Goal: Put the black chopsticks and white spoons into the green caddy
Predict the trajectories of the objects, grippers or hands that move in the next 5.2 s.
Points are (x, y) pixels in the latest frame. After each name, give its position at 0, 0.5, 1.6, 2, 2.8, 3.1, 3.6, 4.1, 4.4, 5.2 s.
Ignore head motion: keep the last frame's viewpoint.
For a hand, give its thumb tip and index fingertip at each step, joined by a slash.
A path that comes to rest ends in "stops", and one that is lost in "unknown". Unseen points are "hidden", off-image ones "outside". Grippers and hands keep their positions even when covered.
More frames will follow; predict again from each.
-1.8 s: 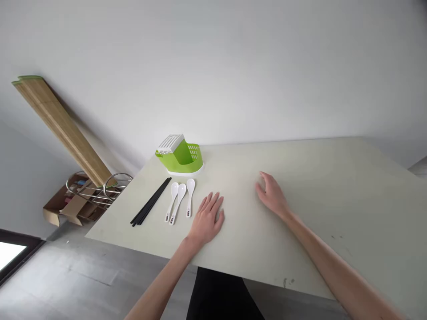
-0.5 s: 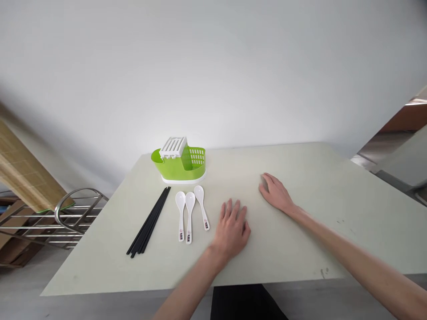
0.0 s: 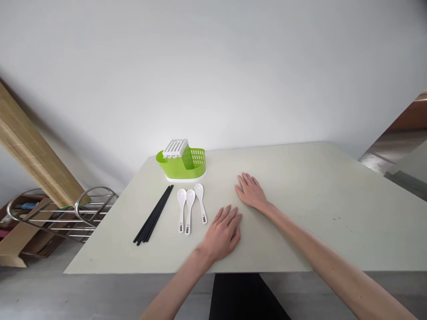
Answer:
pair of black chopsticks: (152, 213) (152, 213) (155, 202) (208, 193) (242, 202) (241, 209) (236, 215) stops
pair of black chopsticks: (154, 215) (154, 215) (159, 202) (210, 194) (245, 202) (247, 211) (242, 215) stops
pair of black chopsticks: (158, 214) (158, 214) (162, 202) (212, 196) (249, 204) (253, 216) stops
white spoon: (201, 201) (201, 201) (201, 201) (201, 201) (201, 201) (201, 201) (201, 201) (198, 194) (219, 190) (295, 204)
white spoon: (189, 208) (189, 208) (189, 208) (189, 208) (189, 208) (189, 208) (189, 208) (197, 196) (218, 191) (294, 203)
white spoon: (181, 207) (181, 207) (181, 207) (181, 207) (181, 207) (181, 207) (181, 207) (195, 195) (216, 189) (290, 201)
left hand: (237, 230)/(245, 218) (155, 220)/(147, 209) (142, 228)/(144, 221) (200, 216)/(198, 218) (246, 234)/(241, 216) (250, 227)/(233, 214) (202, 205)/(182, 203) (197, 210)/(194, 204) (211, 211)/(215, 204) (276, 213)/(275, 206)
right hand: (237, 186)/(237, 177) (250, 207)/(247, 194) (291, 226)/(282, 210) (292, 225)/(283, 209) (293, 224)/(284, 209) (293, 225)/(284, 209) (294, 225)/(283, 208) (293, 224)/(283, 210) (293, 224)/(284, 209) (307, 211)/(303, 199)

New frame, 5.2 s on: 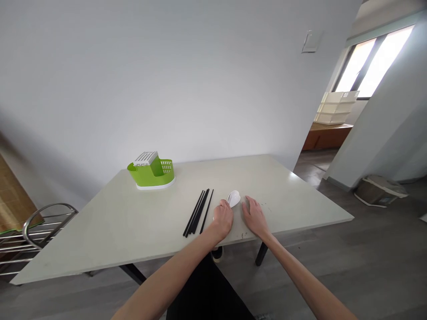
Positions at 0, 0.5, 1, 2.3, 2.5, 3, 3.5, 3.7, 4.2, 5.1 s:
green utensil caddy: (151, 172) (151, 172) (151, 172) (200, 167) (209, 168) stops
pair of black chopsticks: (193, 213) (193, 213) (193, 213) (193, 213) (193, 213) (193, 213) (193, 213) (193, 213) (185, 210) (178, 189)
white spoon: (234, 199) (236, 202) (233, 209) stops
left hand: (225, 209)/(226, 204) (227, 209)/(228, 204) (235, 209)/(225, 197) (208, 161)/(204, 154) (217, 160)/(215, 155) (202, 181)/(202, 179) (197, 205)/(194, 205) (199, 205)/(194, 205) (188, 206)/(186, 208) (179, 190)/(178, 193)
right hand: (244, 204)/(244, 197) (244, 205)/(243, 197) (246, 205)/(247, 196) (247, 204)/(248, 196) (248, 204)/(248, 196) (250, 205)/(250, 199) (250, 205)/(250, 199) stops

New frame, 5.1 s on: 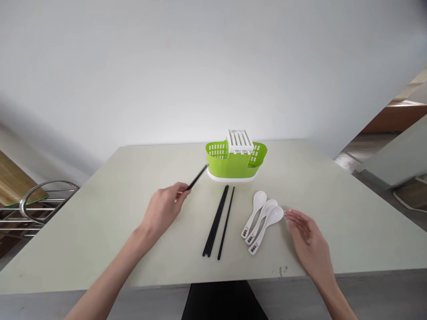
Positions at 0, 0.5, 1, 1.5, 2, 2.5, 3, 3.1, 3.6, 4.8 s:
pair of black chopsticks: (187, 190) (170, 184) (169, 185) (161, 128) (216, 129) (220, 137) stops
left hand: (188, 191)/(187, 193) (178, 188)/(175, 187) (177, 189)/(174, 188) (172, 133)/(170, 137) (218, 129)/(212, 130) (219, 141)/(219, 139) (221, 140)/(219, 141) (222, 141)/(218, 142) (223, 143)/(219, 142) (220, 207)/(213, 209)

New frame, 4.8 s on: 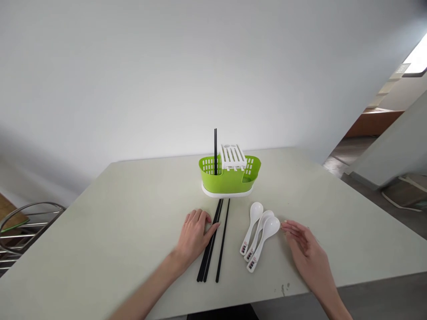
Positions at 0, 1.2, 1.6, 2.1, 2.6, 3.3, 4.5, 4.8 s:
pair of black chopsticks: (209, 241) (175, 219) (170, 203) (172, 207) (162, 195) (204, 147) (210, 152) (210, 152)
left hand: (218, 222)/(210, 226) (172, 221)/(175, 223) (175, 205)/(171, 205) (179, 212)/(174, 209) (169, 196)/(162, 197) (208, 147)/(201, 147) (203, 150)/(199, 148) (216, 202)/(210, 201)

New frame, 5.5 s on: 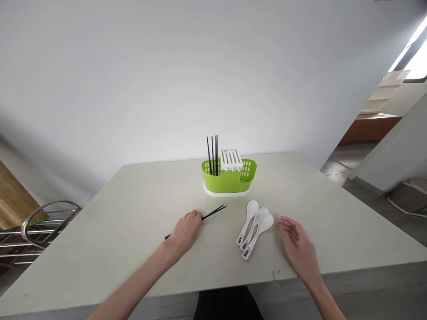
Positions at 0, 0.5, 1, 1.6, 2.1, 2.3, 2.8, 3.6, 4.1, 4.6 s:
pair of black chopsticks: (197, 220) (186, 190) (177, 194) (180, 195) (180, 189) (177, 162) (205, 147) (209, 153) (206, 151) (206, 151)
left hand: (193, 225)/(201, 225) (192, 191)/(190, 191) (183, 196)/(182, 196) (187, 199)/(186, 199) (187, 193)/(185, 192) (187, 165)/(185, 165) (210, 153)/(203, 152) (211, 157)/(205, 159) (187, 160)/(186, 162) (172, 188)/(175, 192)
right hand: (282, 226)/(281, 219) (282, 226)/(280, 218) (283, 226)/(281, 218) (282, 227)/(281, 219) (282, 226)/(281, 219) (281, 225)/(280, 219) (282, 224)/(279, 218) (282, 223)/(279, 217) (281, 222)/(278, 217) (269, 217)/(268, 218)

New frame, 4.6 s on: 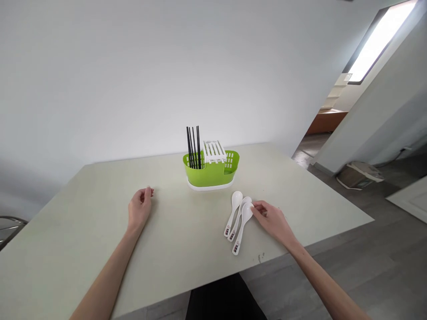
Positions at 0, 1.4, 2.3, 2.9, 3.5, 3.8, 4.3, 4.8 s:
white spoon: (243, 224) (186, 152) (186, 158) stops
white spoon: (239, 218) (239, 218) (239, 218) (239, 218) (238, 217) (222, 215) (190, 152) (179, 163)
left hand: (150, 188)/(153, 193) (158, 198)/(159, 202) (159, 199)/(161, 204) (161, 199)/(162, 203) stops
right hand: (253, 207)/(252, 208) (191, 140)/(189, 145) (180, 163)/(174, 156) (230, 164)/(227, 162) (245, 204)/(247, 208) (231, 192)/(236, 197) (202, 138)/(201, 140) (184, 164)/(185, 165)

